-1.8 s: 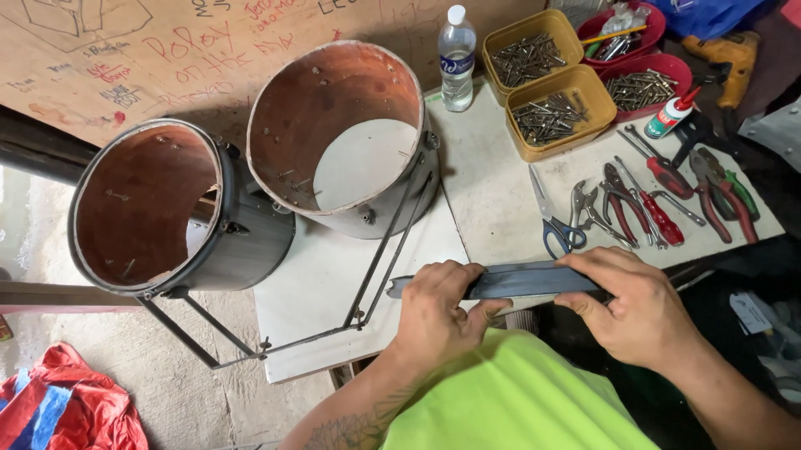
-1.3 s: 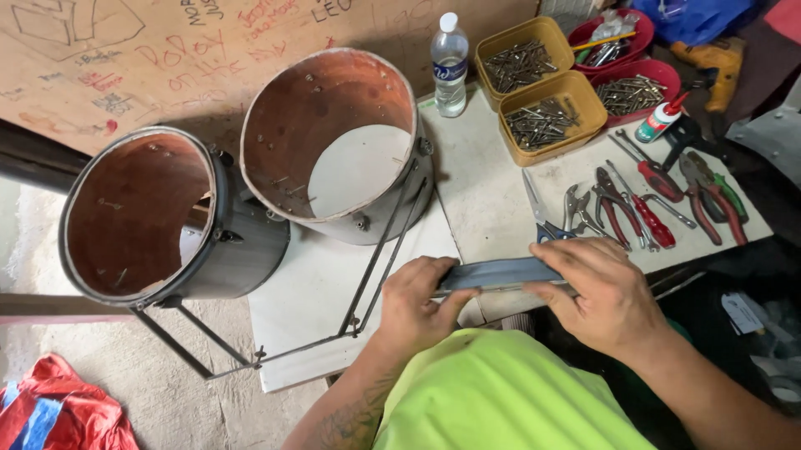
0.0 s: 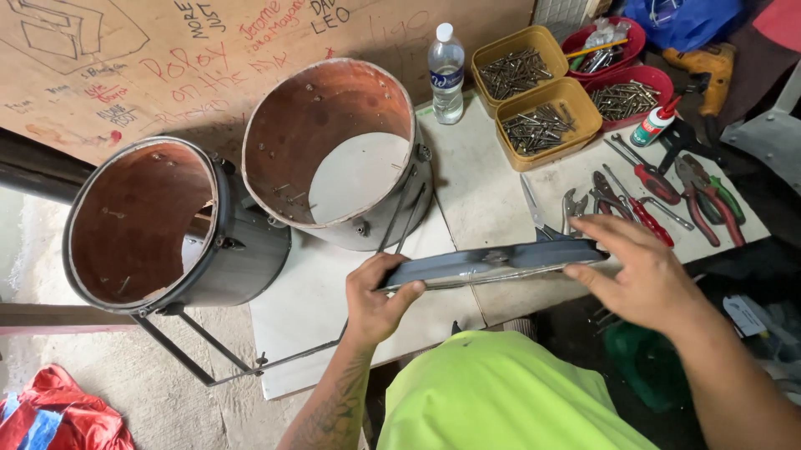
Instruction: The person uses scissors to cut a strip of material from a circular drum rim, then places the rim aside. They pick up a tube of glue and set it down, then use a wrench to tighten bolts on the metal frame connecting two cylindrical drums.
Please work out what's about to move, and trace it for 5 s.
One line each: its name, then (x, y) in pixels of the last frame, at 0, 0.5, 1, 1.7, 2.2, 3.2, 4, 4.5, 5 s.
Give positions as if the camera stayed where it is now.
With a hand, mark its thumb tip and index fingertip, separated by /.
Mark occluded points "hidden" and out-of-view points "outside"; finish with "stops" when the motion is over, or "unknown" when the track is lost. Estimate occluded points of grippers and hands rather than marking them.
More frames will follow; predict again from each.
dark drum rim with clear drumhead: (493, 266) (497, 283) (501, 276) (498, 278) (505, 272) (500, 267) (498, 270) (497, 269) (508, 266)
left hand: (428, 284)/(412, 265) (463, 307)/(446, 273) (478, 292)/(456, 269) (456, 300)/(438, 277) (466, 284)/(443, 254) (458, 281)/(432, 251) (473, 279)/(447, 260) (474, 279)/(448, 262) (427, 280)/(418, 262)
right hand: (568, 274)/(571, 223) (534, 288)/(535, 246) (532, 283)/(535, 245) (540, 292)/(551, 237) (563, 268)/(560, 226) (546, 267)/(541, 235) (524, 276)/(528, 243) (522, 278)/(528, 242) (574, 257)/(580, 221)

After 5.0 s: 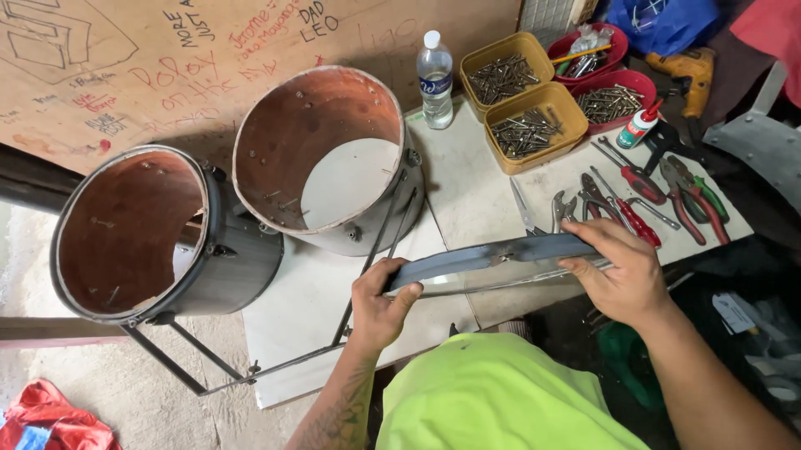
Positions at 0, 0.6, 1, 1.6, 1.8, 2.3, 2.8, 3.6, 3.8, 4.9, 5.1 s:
dark drum rim with clear drumhead: (498, 267) (492, 267) (494, 268) (494, 262) (500, 267) (488, 272) (482, 277) (533, 206) (533, 192) (548, 184) (521, 174)
left hand: (418, 282)/(409, 266) (473, 276)/(449, 253) (479, 276)/(450, 257) (445, 274)/(423, 254) (430, 278)/(416, 261) (460, 272)/(434, 252) (451, 279)/(425, 260) (443, 316)/(383, 236) (403, 297)/(338, 225) (340, 200)/(358, 237) (331, 198)/(348, 235)
right hand: (562, 257)/(567, 221) (530, 275)/(526, 240) (528, 269)/(529, 242) (545, 263)/(549, 223) (562, 254)/(565, 224) (526, 265)/(528, 237) (516, 270)/(521, 241) (677, 243)/(667, 183) (682, 237)/(667, 181) (695, 247)/(666, 193) (668, 207)/(665, 185)

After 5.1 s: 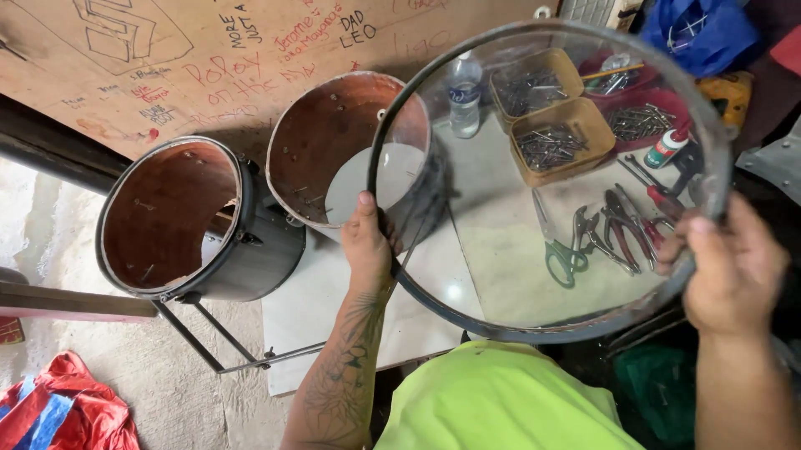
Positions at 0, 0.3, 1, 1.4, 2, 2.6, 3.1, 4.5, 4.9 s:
dark drum rim with clear drumhead: (548, 181) (507, 200) (721, 234) (651, 232) (549, 235) (555, 171) (560, 163) (566, 149) (566, 149)
small glue bottle with red nozzle: (667, 146) (667, 146) (667, 146) (667, 146) (667, 146) (667, 146) (664, 145) (519, 248) (450, 268)
left hand: (363, 193)/(375, 230) (353, 197)/(359, 230) (511, 203)/(522, 223) (523, 241)/(515, 237) (479, 275)/(467, 266) (498, 208)/(477, 192) (499, 196)/(477, 182) (474, 286)/(466, 268) (388, 298)/(375, 277)
right hand: (695, 222)/(694, 201) (625, 214)/(624, 191) outside (766, 286)/(788, 276) (632, 237)/(651, 217) (632, 174)/(650, 162) (656, 159)/(665, 134) (516, 258)/(522, 234) (453, 277)/(454, 248)

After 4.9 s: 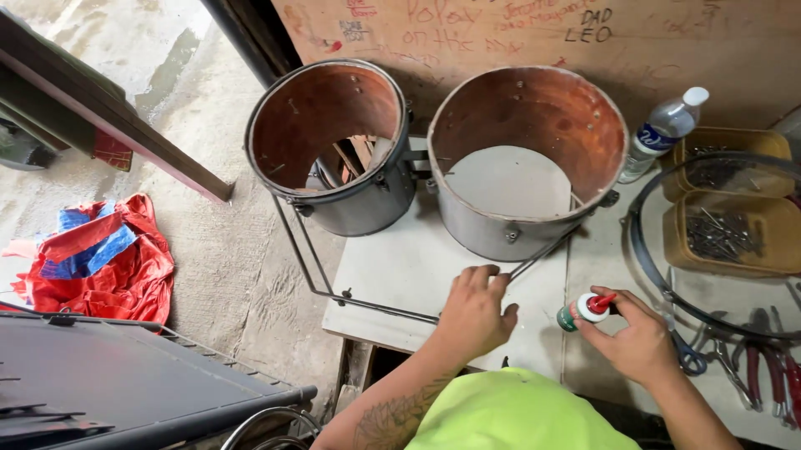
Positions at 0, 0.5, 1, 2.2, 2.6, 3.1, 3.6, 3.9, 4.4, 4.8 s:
small glue bottle with red nozzle: (586, 310) (568, 305) (598, 305) (546, 326) (468, 273) (406, 233) (401, 237) (400, 239) (477, 261) (646, 324)
pair of drum shells joined by a metal frame: (425, 169) (416, 165) (414, 173) (412, 179) (436, 184) stops
left hand: (514, 308)/(508, 281) (444, 320)/(412, 326) (467, 338)/(453, 340) (531, 360)/(535, 301) (481, 291)/(464, 261) (421, 245)/(396, 226) (415, 251)/(391, 234) (414, 253)/(392, 235) (489, 276)/(468, 245) (638, 346)/(636, 308)
right hand: (579, 318)/(594, 291) (569, 315)/(585, 288) (603, 315)/(622, 287) (544, 337)/(563, 308) (531, 313)/(536, 282) (506, 312)/(514, 290) (497, 331)/(510, 303) (545, 236)/(553, 222) (582, 277)/(589, 265) (717, 363)/(720, 357)

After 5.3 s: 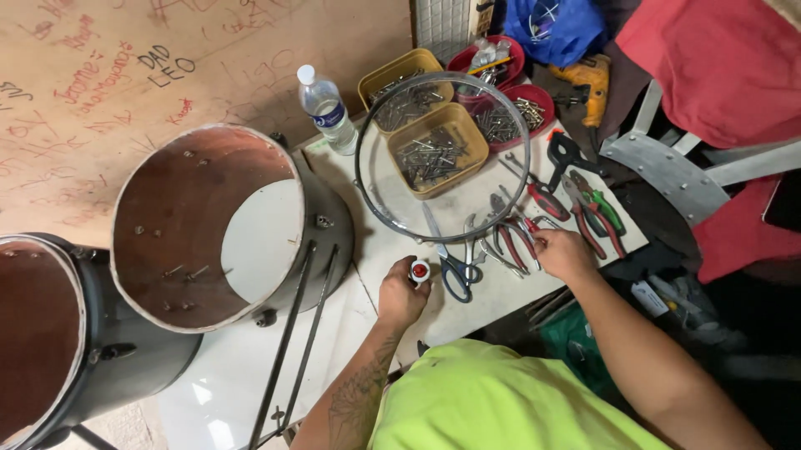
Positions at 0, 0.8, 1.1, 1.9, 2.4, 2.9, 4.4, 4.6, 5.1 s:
small silver wrench: (538, 246) (538, 246) (538, 246) (551, 258) (541, 249) (541, 253) (239, 362) (174, 326) (143, 263)
left hand: (427, 283)/(414, 259) (386, 342)/(363, 322) (381, 352)/(358, 332) (370, 366)/(357, 353) (385, 356)/(375, 342) (400, 345)/(393, 333) (196, 374)/(204, 376) (172, 340)/(169, 345) (122, 287)/(139, 285)
right hand: (539, 241)/(536, 236) (525, 221)/(519, 217) (518, 224)/(524, 217) (533, 237)/(537, 233) (545, 262)/(551, 258) (549, 277)/(557, 270) (261, 370)/(264, 364) (159, 341)/(149, 312) (134, 247)/(131, 243)

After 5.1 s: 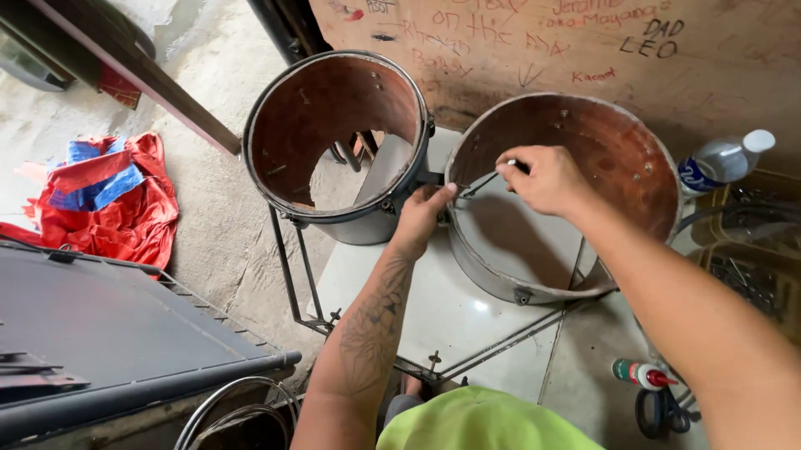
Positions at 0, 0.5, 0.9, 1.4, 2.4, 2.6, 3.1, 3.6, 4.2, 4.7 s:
small silver wrench: (489, 179) (479, 183) (477, 195) (474, 195) (469, 193) (483, 165) (487, 167) (480, 161) (635, 173) outside
left hand: (465, 184)/(448, 182) (464, 193)/(448, 178) (458, 195)/(445, 179) (461, 192)/(445, 177) (463, 193)/(447, 181) (462, 195)/(449, 186) (461, 193)/(446, 183) (460, 192)/(442, 183) (451, 195)/(441, 182) (498, 211)/(492, 180)
right hand: (503, 165)/(500, 159) (489, 193)/(481, 188) (489, 210)/(484, 207) (482, 212)/(480, 208) (481, 204)/(467, 205) (490, 160)/(486, 151) (501, 147)/(509, 141) (491, 142)/(495, 133) (656, 146)/(663, 127) outside

